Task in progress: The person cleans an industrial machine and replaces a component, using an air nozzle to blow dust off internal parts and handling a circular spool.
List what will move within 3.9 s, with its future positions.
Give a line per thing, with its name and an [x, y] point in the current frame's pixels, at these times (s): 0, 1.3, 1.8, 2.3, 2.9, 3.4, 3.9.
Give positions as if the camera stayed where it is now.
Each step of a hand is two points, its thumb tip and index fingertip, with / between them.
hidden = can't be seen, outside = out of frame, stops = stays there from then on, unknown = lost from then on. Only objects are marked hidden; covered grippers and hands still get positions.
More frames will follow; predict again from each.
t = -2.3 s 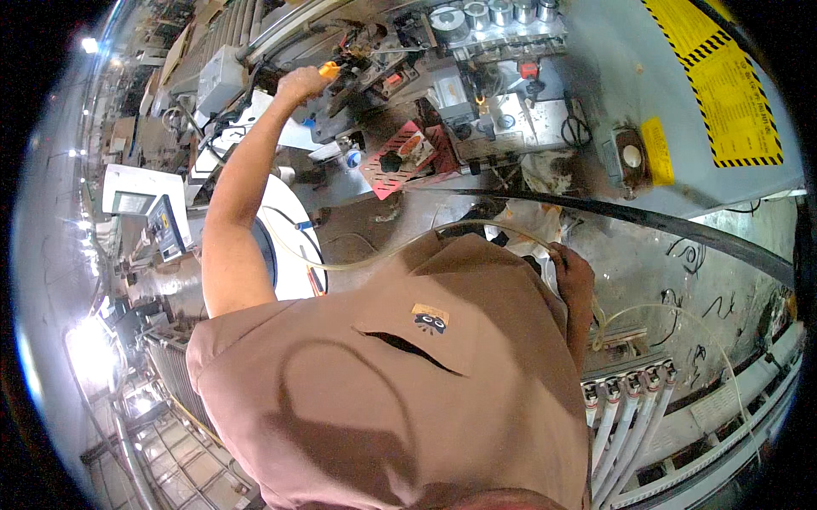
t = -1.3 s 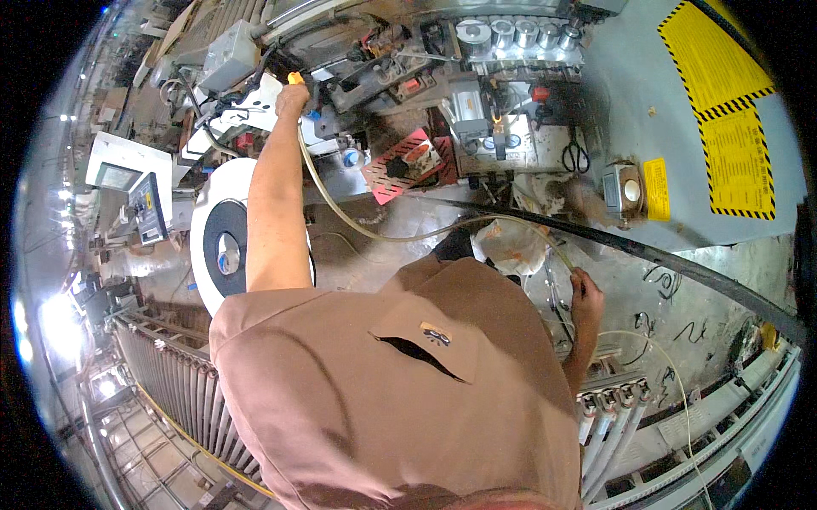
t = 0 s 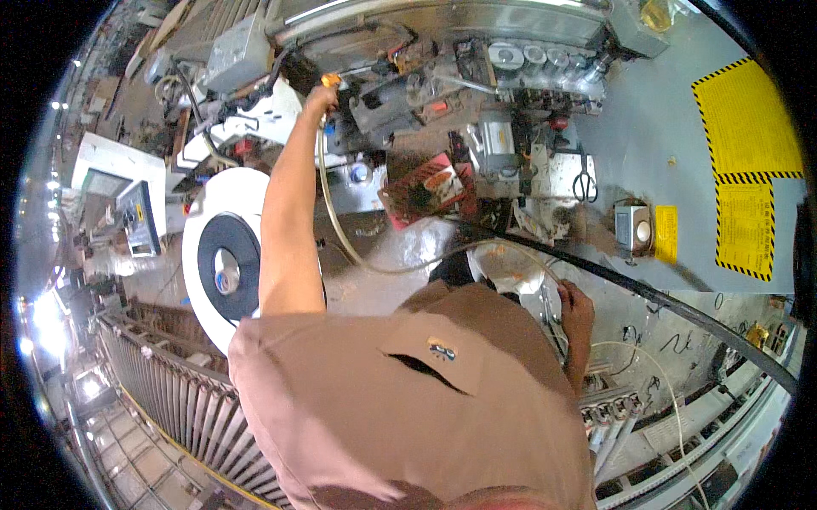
yellow air blow gun: [331, 80] [350, 89] [347, 81] [334, 55] [373, 89] [390, 81] [374, 90]
translucent air hose: [492, 242] [515, 271] [521, 257] [518, 270] [522, 262] [527, 245] [523, 246]
left hand: [394, 96]/[385, 108] [353, 92]/[342, 96] [350, 88]/[338, 91] [339, 69]/[323, 74] [371, 94]/[362, 107] [393, 84]/[385, 100] [385, 91]/[384, 100]
right hand: [574, 302]/[577, 300] [572, 315]/[574, 310] [581, 318]/[582, 313] [571, 316]/[573, 310] [578, 309]/[581, 304] [583, 305]/[585, 301] [587, 308]/[589, 303]

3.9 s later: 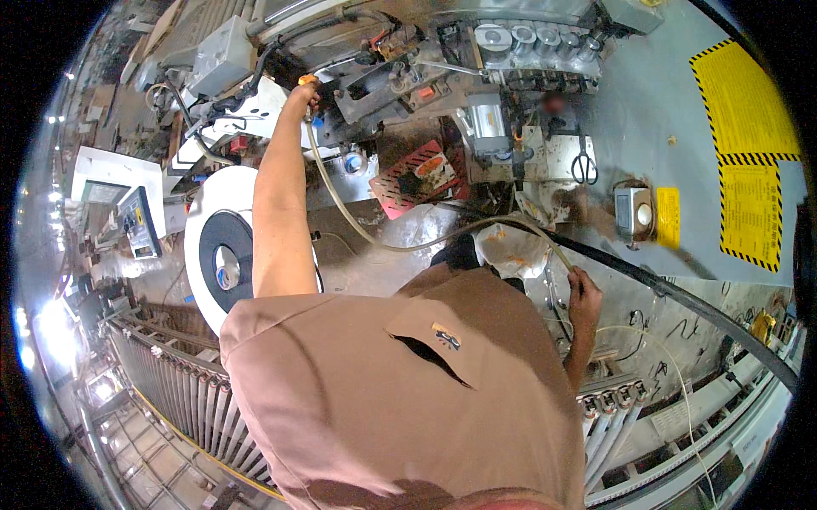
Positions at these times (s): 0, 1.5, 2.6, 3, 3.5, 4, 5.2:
translucent air hose: [495, 219] [485, 218] [479, 224] [482, 215] stops
left hand: [319, 79]/[321, 89] [315, 86]/[306, 94] [316, 81]/[307, 88] [319, 79]/[308, 88] [321, 81]/[311, 88] [311, 93]/[306, 99] [325, 88]/[315, 93]
right hand: [573, 275]/[575, 269] [553, 271]/[556, 266] [548, 270]/[551, 265] [554, 269]/[558, 263] [549, 268]/[551, 263] [560, 267]/[563, 263] [556, 267]/[559, 264]

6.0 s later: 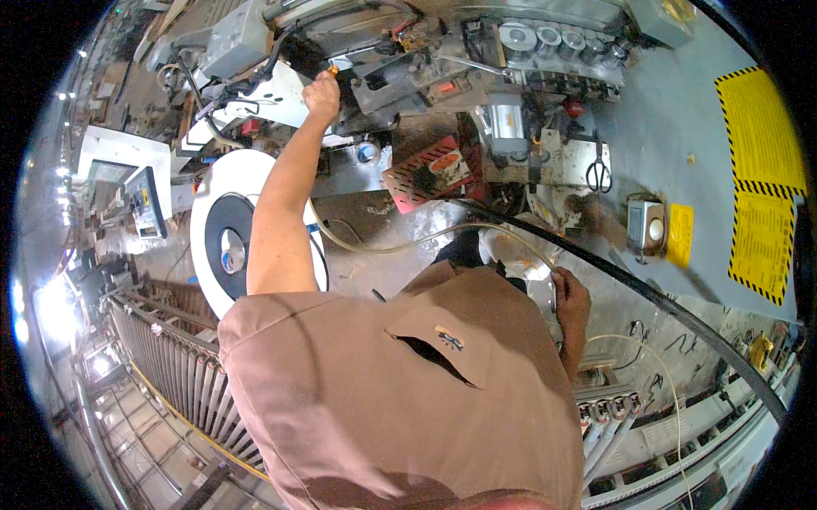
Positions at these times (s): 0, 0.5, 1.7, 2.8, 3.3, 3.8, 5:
yellow air blow gun: [332, 71] [329, 66] [322, 68] [328, 61] [331, 60] [440, 23] [527, 21]
translucent air hose: [489, 226] [494, 226] [499, 223] [502, 226] [505, 225] [500, 217] [503, 252]
left hand: [330, 81]/[323, 81] [327, 77]/[320, 75] [322, 78]/[315, 80] [326, 70]/[318, 70] [339, 68]/[330, 72] [425, 36]/[413, 30] [510, 26]/[506, 21]
right hand: [558, 276]/[560, 270] [561, 284]/[561, 281] [564, 287]/[566, 282] [566, 284]/[568, 279] [574, 284]/[578, 278] [560, 273]/[562, 269] [541, 305]/[543, 302]

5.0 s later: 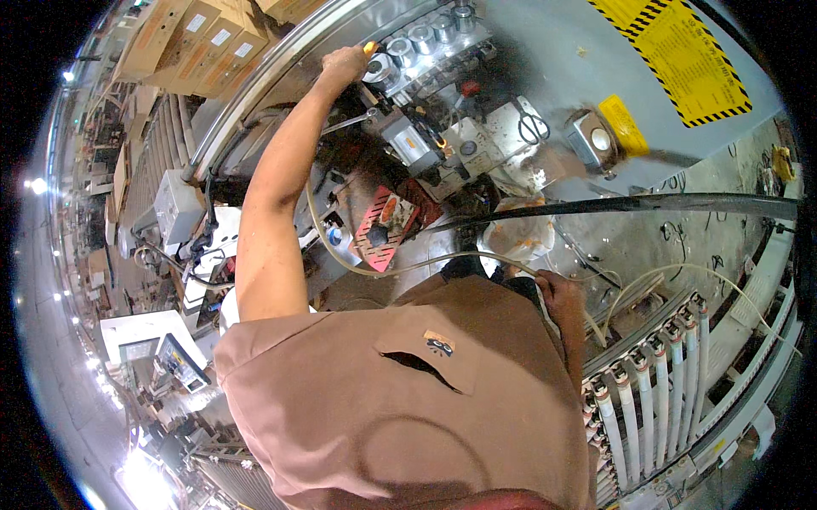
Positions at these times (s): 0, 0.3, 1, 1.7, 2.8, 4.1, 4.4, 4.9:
yellow air blow gun: [370, 48] [333, 75] [393, 21] [388, 31] [362, 41] [401, 19] [435, 6] [440, 0]
translucent air hose: [479, 254] [476, 256] [503, 254] [500, 253] [499, 248] [497, 258] [506, 249] [505, 252]
left hand: [360, 64]/[356, 60] [325, 87]/[319, 85] [381, 38]/[379, 35] [377, 38]/[376, 36] [345, 49]/[342, 48] [391, 24]/[387, 23] [427, 11]/[421, 9] [428, 7]/[423, 7]
right hand: [539, 278]/[543, 274] [542, 281]/[543, 278] [576, 265]/[574, 261] [567, 283]/[563, 277] [562, 279]/[564, 275] [559, 281]/[557, 276] [565, 281]/[565, 279] [563, 284]/[564, 282]

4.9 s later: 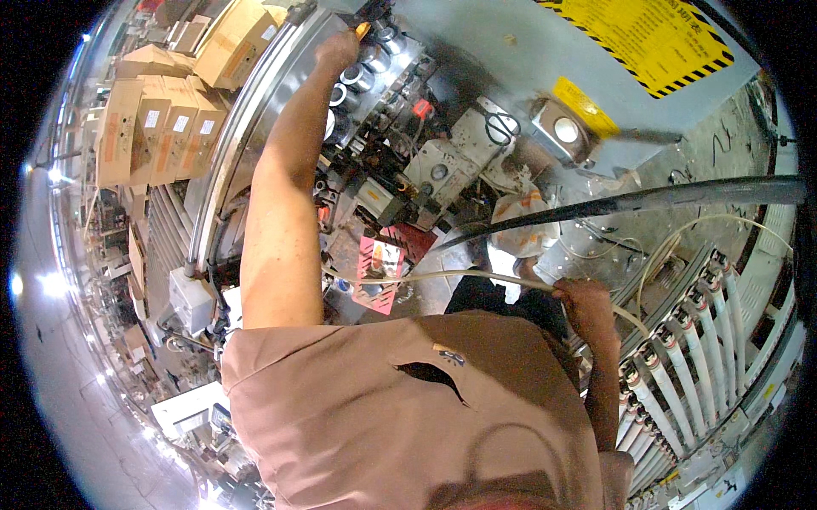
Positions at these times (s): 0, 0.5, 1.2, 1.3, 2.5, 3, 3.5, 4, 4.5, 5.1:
yellow air blow gun: [363, 29] [340, 59] [291, 110] [292, 112] [292, 105] [279, 122] [264, 139] [334, 46] [394, 29] [399, 32]
translucent air hose: [495, 277] [490, 281] [480, 300] [467, 292] [468, 290] [473, 290] [472, 287] [482, 274] [492, 280] [504, 281]
left hand: [352, 42]/[349, 42] [324, 76]/[324, 70] [279, 129]/[283, 123] [278, 128]/[282, 123] [283, 125]/[286, 119] [265, 140]/[268, 135] [248, 155]/[249, 153] [328, 61]/[326, 58] [379, 44]/[376, 41] [388, 43]/[382, 36]
right hand: [560, 297]/[563, 292] [553, 295]/[558, 292] [541, 291]/[546, 286] [536, 293]/[540, 288] [529, 290]/[532, 285] [529, 292]/[536, 287] [530, 289]/[536, 283] [546, 288]/[548, 283] [552, 299]/[555, 293] [559, 305]/[561, 300]

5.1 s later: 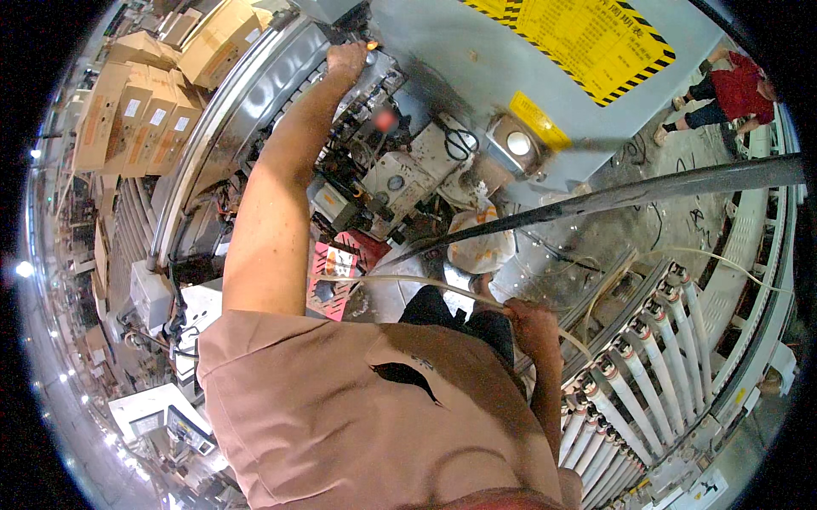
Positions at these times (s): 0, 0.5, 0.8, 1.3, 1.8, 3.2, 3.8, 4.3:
yellow air blow gun: [371, 46] [317, 67] [284, 100] [267, 99] [296, 113] [367, 59] [306, 99] [256, 142]
translucent air hose: [453, 288] [450, 286] [445, 292] [432, 299] [450, 304] [478, 290] [439, 313] [454, 326]
left hand: [360, 56]/[356, 49] [307, 81]/[304, 77] [267, 116]/[271, 109] [255, 120]/[256, 113] [282, 127]/[275, 125] [362, 77]/[355, 71] [269, 120]/[266, 118] [243, 172]/[235, 166]
right hand: [508, 311]/[511, 307] [516, 305]/[520, 300] [508, 308]/[514, 302] [501, 312]/[501, 304] [515, 310]/[517, 304] [540, 321]/[543, 317] [507, 321]/[510, 315] [530, 321]/[531, 315]

